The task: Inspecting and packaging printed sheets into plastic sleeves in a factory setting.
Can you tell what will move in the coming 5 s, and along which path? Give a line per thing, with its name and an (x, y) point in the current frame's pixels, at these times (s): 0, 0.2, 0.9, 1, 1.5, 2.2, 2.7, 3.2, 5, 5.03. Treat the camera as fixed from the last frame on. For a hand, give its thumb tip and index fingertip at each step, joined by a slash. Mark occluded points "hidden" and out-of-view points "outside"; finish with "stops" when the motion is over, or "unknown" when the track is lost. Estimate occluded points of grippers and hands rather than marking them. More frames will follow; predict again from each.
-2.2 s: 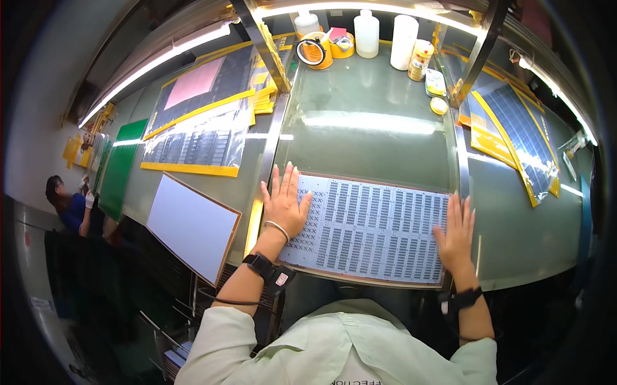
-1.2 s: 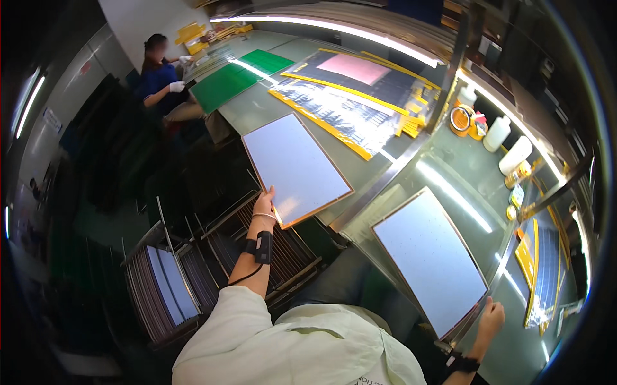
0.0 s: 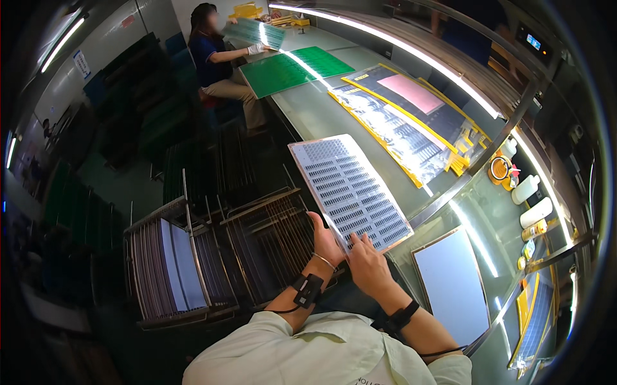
pale blue copper-edged board: (351, 194) (351, 199) (222, 214) (232, 232) (264, 246) (270, 241) hidden hidden hidden hidden
clear film printed with rows of black bars: (351, 194) (355, 194) (489, 252) (485, 270) (448, 296) (444, 294) (442, 297) (454, 291) (448, 292) (449, 292)
left hand: (307, 213)/(347, 205) (312, 207)/(346, 200) (230, 237)/(225, 237) (239, 250)/(235, 252) (274, 265)/(268, 269) (279, 252)/(263, 249) (389, 276)/(387, 277) (407, 255)/(403, 259) (390, 265)/(391, 261) (391, 265)/(392, 260)
right hand: (349, 258)/(355, 247) (361, 244)/(365, 243) (532, 300)/(537, 287) (520, 317)/(528, 304) (470, 350)/(477, 343) (468, 349)/(474, 343) (442, 367)/(446, 363) (455, 352)/(460, 348) (451, 360)/(454, 365) (452, 360)/(455, 364)

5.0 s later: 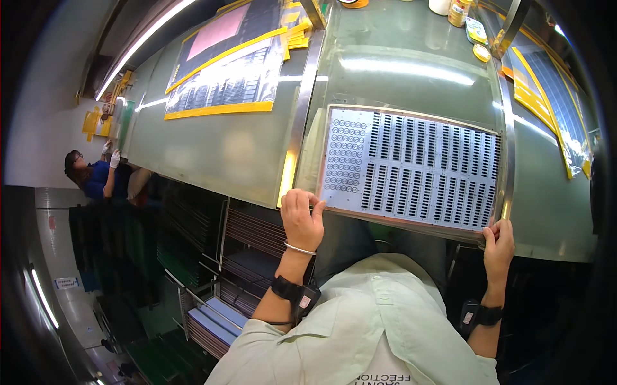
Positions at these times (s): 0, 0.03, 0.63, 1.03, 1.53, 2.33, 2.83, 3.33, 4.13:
pale blue copper-edged board: (412, 170) (412, 170) (417, 172) (413, 171) (412, 171) (416, 169) (409, 184) stops
clear film printed with rows of black bars: (412, 170) (412, 170) (417, 172) (413, 171) (412, 171) (416, 169) (409, 184) stops
left hand: (320, 202)/(314, 202) (320, 202)/(314, 200) (318, 203)/(331, 186) (322, 199)/(330, 181) (356, 139)/(343, 114) (359, 137)/(338, 108) (418, 179)/(418, 145) (425, 190)/(424, 161) (357, 175)/(333, 141)
right hand: (489, 230)/(496, 236) (489, 230)/(496, 234) (495, 174)/(495, 153) (493, 158)/(492, 137) (493, 158)/(495, 140) (478, 242)/(492, 215) (465, 205)/(469, 182) (447, 197)/(450, 170) (477, 232)/(489, 208)

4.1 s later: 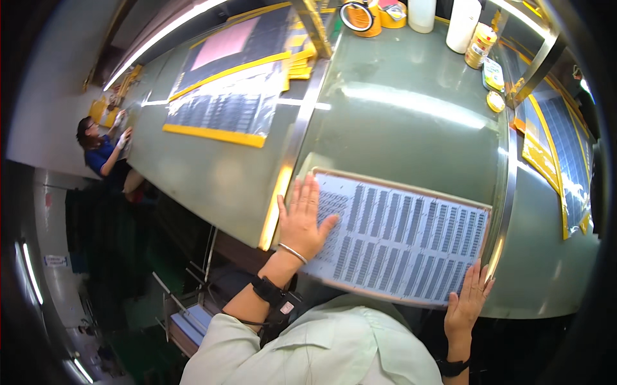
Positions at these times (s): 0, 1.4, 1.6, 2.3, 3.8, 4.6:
pale blue copper-edged board: (395, 241) (359, 52) hidden outside stops
clear film printed with rows of black bars: (395, 241) (334, 58) hidden hidden hidden hidden
left hand: (341, 222)/(322, 185) (221, 230)/(244, 228) (249, 221)/(256, 212) (244, 232)/(247, 228) (260, 281)/(260, 284) (274, 239)/(276, 238)
right hand: (455, 290)/(472, 267) (514, 197)/(513, 185) outside (200, 80)/(196, 87) (367, 229)/(363, 229) (412, 291)/(408, 285)

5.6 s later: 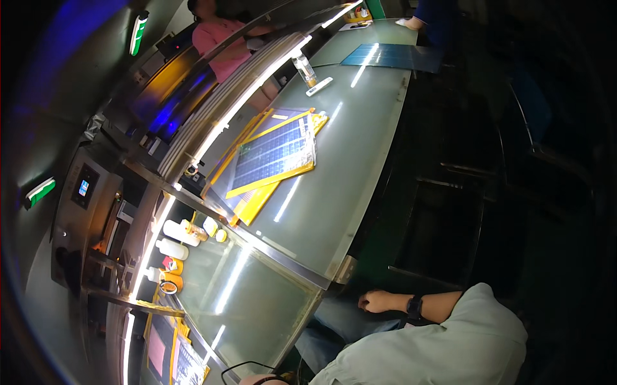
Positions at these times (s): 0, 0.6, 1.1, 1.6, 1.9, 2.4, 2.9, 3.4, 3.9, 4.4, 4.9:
teal board: hidden (214, 99) (188, 139) (221, 174) (282, 248) (296, 257) (255, 306) (245, 284) (229, 306) (258, 319) (248, 321)
clear film printed with black circuit patterns: hidden hidden hidden hidden (315, 226) (319, 229) (327, 165) (331, 180) stops
clear film printed with black circuit patterns: hidden hidden hidden hidden hidden hidden hidden hidden (247, 290) (266, 303) (309, 218)
left hand: (230, 372)/(225, 363) (217, 376)/(202, 366) (207, 375)/(186, 368) (215, 264)/(240, 238) (287, 269)/(306, 251) (289, 288)/(309, 271) (266, 344)/(266, 338) (264, 331)/(263, 323) (240, 341)/(254, 312) (256, 359)/(270, 339) (253, 365)/(248, 358)
right hand: (363, 306)/(359, 306) (294, 144)/(293, 150) (201, 152)/(190, 146) (287, 183)/(260, 185) (339, 292)/(327, 272) (331, 286)/(332, 286) (383, 120)/(385, 124) (358, 210)/(353, 203) (301, 342)/(274, 336) (297, 346)/(297, 345) (354, 150)/(357, 154)

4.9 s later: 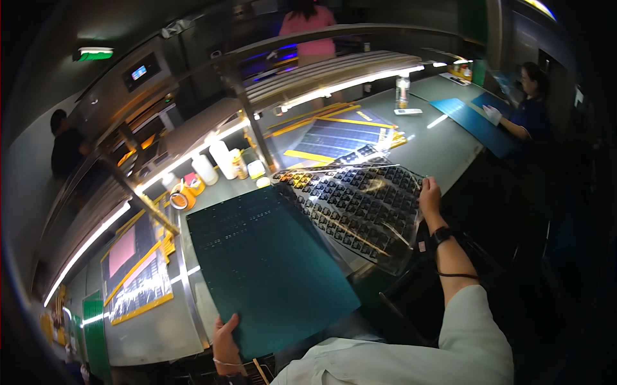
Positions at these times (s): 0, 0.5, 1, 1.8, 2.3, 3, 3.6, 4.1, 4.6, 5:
teal board: (270, 269) (343, 202) (547, 311) hidden hidden hidden hidden hidden hidden hidden
clear film printed with black circuit patterns: (355, 212) (403, 198) (362, 209) (366, 215) (368, 222) (299, 246) (278, 248) (289, 288) (289, 284) (217, 244)
left hand: (235, 315)/(232, 306) (266, 259)/(268, 242) (516, 281)/(517, 275) (444, 281)/(467, 262) (350, 263)/(365, 254) (319, 266)/(315, 263) (294, 262)/(293, 259) (317, 277)/(314, 278) (250, 277)/(252, 279) (122, 266)/(126, 263)
right hand: (424, 178)/(423, 182) (440, 209)/(436, 213) (421, 223)/(416, 226) (427, 227)/(429, 221) (439, 221)/(435, 220) (331, 256)/(334, 254) (307, 270)/(313, 262) (318, 247)/(323, 248) (455, 188)/(455, 190) (440, 237)/(429, 235)

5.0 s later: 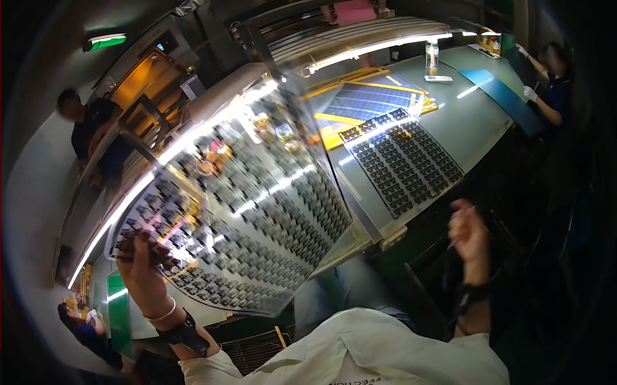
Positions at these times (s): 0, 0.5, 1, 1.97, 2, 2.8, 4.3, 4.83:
clear film printed with black circuit patterns: (400, 161) (400, 161) (400, 161) (400, 161) (400, 161) (400, 161) (403, 172) (370, 257)
clear film printed with black circuit patterns: (241, 207) (240, 248) (312, 279) (326, 280) (327, 279) (317, 264) (285, 259) (286, 281)
thin transparent protective film: hidden hidden hidden (347, 286) (347, 286) (437, 238) hidden hidden
left hand: (141, 236)/(146, 233) (160, 293)/(162, 288) (303, 265)/(295, 239) (316, 243)/(319, 238) (319, 243)/(321, 239) (270, 246)/(274, 251) (204, 255)/(197, 241) (292, 226)/(301, 205)
right hand: (469, 207)/(458, 204) (338, 220)/(333, 225) (318, 249)/(320, 248) (313, 234)/(322, 225) (316, 231)/(325, 224) (502, 189)/(499, 193) (425, 217)/(422, 211) (379, 209)/(376, 205)

